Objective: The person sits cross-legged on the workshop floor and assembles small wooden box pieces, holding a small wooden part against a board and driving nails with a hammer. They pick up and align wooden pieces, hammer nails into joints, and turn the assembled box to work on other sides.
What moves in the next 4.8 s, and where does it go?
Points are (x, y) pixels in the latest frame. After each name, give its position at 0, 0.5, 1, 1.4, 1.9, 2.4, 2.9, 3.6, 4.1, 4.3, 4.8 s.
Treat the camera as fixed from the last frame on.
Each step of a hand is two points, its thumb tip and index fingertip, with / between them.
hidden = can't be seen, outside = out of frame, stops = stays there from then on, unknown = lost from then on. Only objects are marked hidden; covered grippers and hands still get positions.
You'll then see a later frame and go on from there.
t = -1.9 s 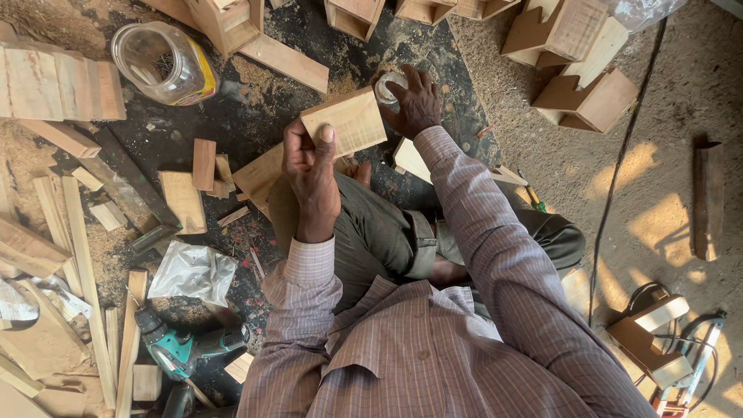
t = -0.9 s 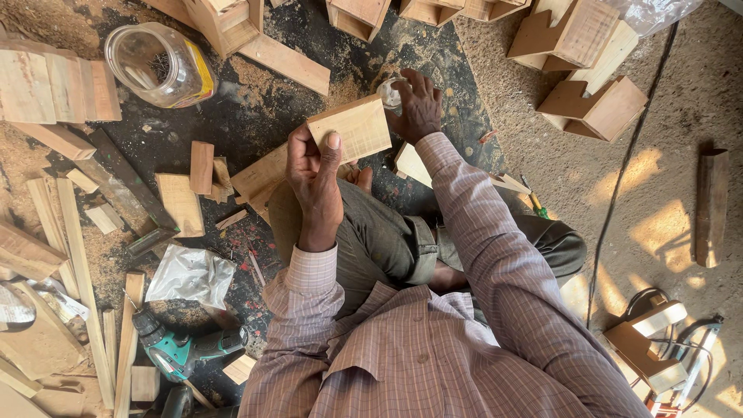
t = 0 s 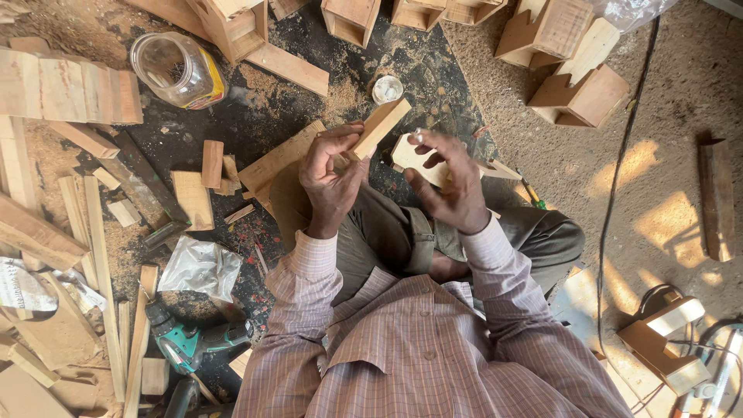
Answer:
small rectangular wooden panel: (378, 128) (433, 201) (446, 229) (447, 233) (449, 233) (448, 232) (452, 232) (408, 222) (398, 222) (403, 221) (392, 214)
left hand: (368, 149)/(355, 138) (417, 217)/(406, 214) (431, 243)/(419, 246) (433, 248)/(421, 248) (434, 251)/(420, 251) (431, 249)/(419, 251) (434, 252)/(421, 253) (389, 240)/(397, 227) (389, 238)/(389, 221) (389, 237)/(393, 221) (381, 231)/(383, 213)
right hand: (408, 174)/(424, 134) (444, 210)/(470, 188) (471, 227)/(494, 211) (452, 244)/(494, 215) (431, 282)/(460, 242) (429, 284)/(457, 255) (427, 297)/(449, 261) (414, 287)/(451, 234) (418, 277)/(434, 263) (428, 291)/(445, 236) (429, 226)/(455, 183)

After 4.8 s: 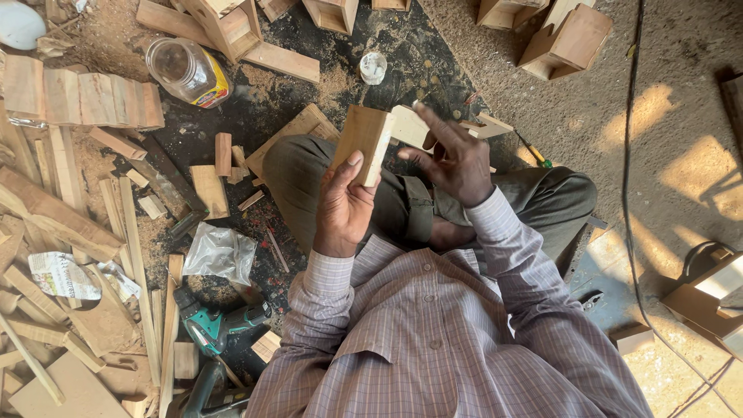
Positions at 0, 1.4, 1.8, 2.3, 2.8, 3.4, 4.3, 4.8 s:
small rectangular wooden panel: (363, 144) (301, 125) (302, 127) (315, 126) (343, 139) (364, 153) (372, 157) (373, 153)
left hand: (353, 158)/(357, 147) (293, 133)/(300, 122) (294, 137)/(301, 126) (302, 136)/(312, 127) (330, 154)/(338, 148) (349, 168)/(356, 162) (358, 171)/(366, 163) (363, 167)/(364, 154)
right hand: (403, 155)/(420, 106) (359, 78)/(368, 66) (366, 80)/(374, 52) (373, 73)/(376, 61) (371, 140)/(358, 110) (389, 179)/(382, 153) (396, 205)/(389, 177) (423, 191)/(404, 159)

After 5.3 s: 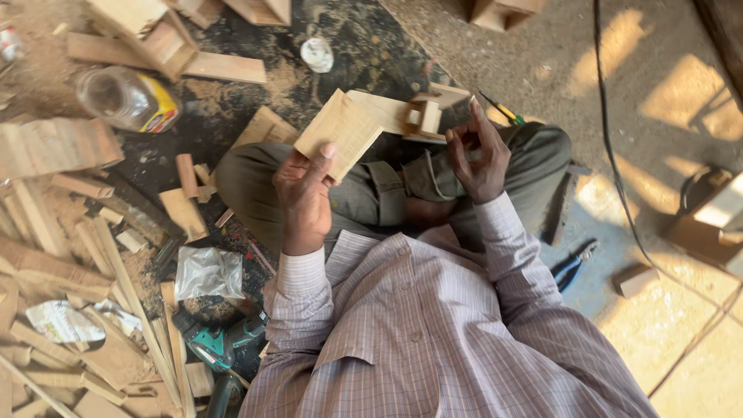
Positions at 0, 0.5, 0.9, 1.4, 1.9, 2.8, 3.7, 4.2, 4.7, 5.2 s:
small rectangular wooden panel: (339, 134) (427, 117) (435, 114) (434, 114) (438, 115) (432, 136) (413, 101) (405, 104) (396, 105) (383, 121)
partly assembled wooden box with long back board: (418, 114) (438, 110) (430, 112) (429, 113) (426, 115) (410, 113) (400, 61) (401, 72) (400, 80) (398, 79)
left hand: (327, 151)/(323, 141) (414, 104)/(414, 113) (427, 100)/(424, 110) (423, 100)/(421, 110) (425, 102)/(423, 109) (419, 100)/(406, 115) (401, 89)/(368, 76) (404, 98)/(389, 81) (400, 106)/(392, 88) (383, 126)/(382, 112)
right hand: (453, 135)/(477, 97) (465, 140)/(496, 110) (457, 136)/(495, 108) (436, 157)/(499, 77) (438, 148)/(489, 73) (439, 163)/(464, 108) (440, 105)/(441, 73) (430, 94)/(460, 46) (426, 104)/(444, 53) (433, 96)/(445, 69)

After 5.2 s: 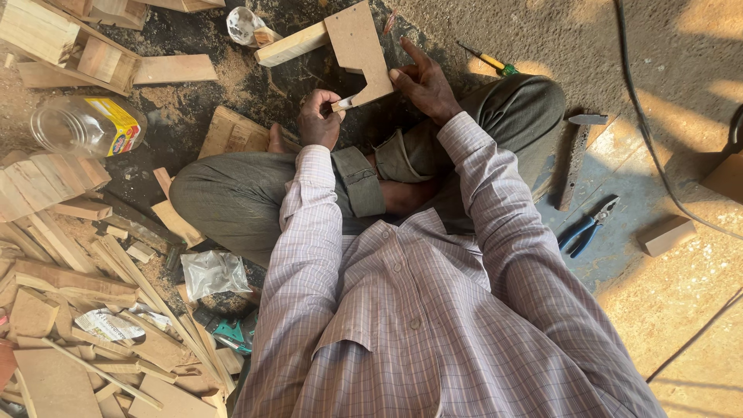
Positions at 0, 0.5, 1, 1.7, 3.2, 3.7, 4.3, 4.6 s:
left hand: (344, 108)/(338, 94) (360, 109)/(348, 98) (359, 107)/(350, 94) (367, 101)/(369, 94) (371, 104)/(375, 87) (372, 102)/(374, 87) (374, 101)/(375, 91) (374, 100)/(375, 93)
right hand: (387, 69)/(401, 29) (381, 78)/(403, 31) (383, 80)/(405, 31) (394, 84)/(406, 38) (392, 94)/(406, 33) (388, 87)/(424, 32) (387, 86)/(424, 35) (387, 86)/(423, 40)

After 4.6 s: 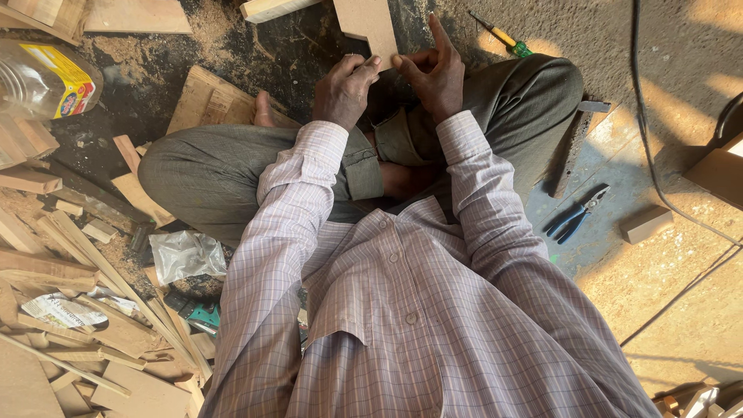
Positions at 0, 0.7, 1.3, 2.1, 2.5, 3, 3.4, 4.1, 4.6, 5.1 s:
partly assembled wooden box with long back board: (365, 21) (363, 22) (373, 12) outside (375, 27) (369, 38) (361, 29) (363, 35) stops
left hand: (377, 72)/(378, 64) (376, 68)/(379, 56) (312, 95)/(287, 65) (207, 222)/(205, 223) (228, 208)/(207, 216) (199, 155)/(183, 131) (365, 65)/(373, 60) (372, 63)/(370, 58) stops
right hand: (391, 57)/(434, 8) (392, 56)/(434, 13) (406, 48)/(441, 3) (413, 33)/outside (399, 49)/(438, 0) (395, 59)/(431, 13) (388, 61)/(426, 16) (389, 61)/(423, 23) stops

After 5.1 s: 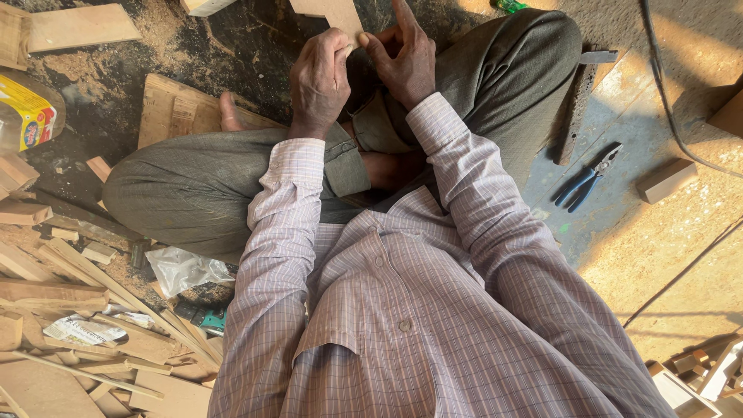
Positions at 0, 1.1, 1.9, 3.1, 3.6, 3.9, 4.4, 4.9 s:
hammer: (579, 103) (599, 79) (407, 49) (398, 53) outside outside (395, 12) (394, 17)
left hand: (344, 44)/(343, 39) (350, 43)/(342, 34) (356, 37)/(343, 29) (357, 38)/(343, 24) (356, 39)/(343, 29) (357, 64)/(352, 39) (344, 52)/(337, 44) (342, 52)/(339, 50)
right hand: (361, 38)/outside (576, 109)/(595, 89) (414, 91)/(429, 41) (413, 92)/(416, 42) (365, 23)/outside (358, 28)/outside (361, 35)/(386, 3) (365, 48)/outside

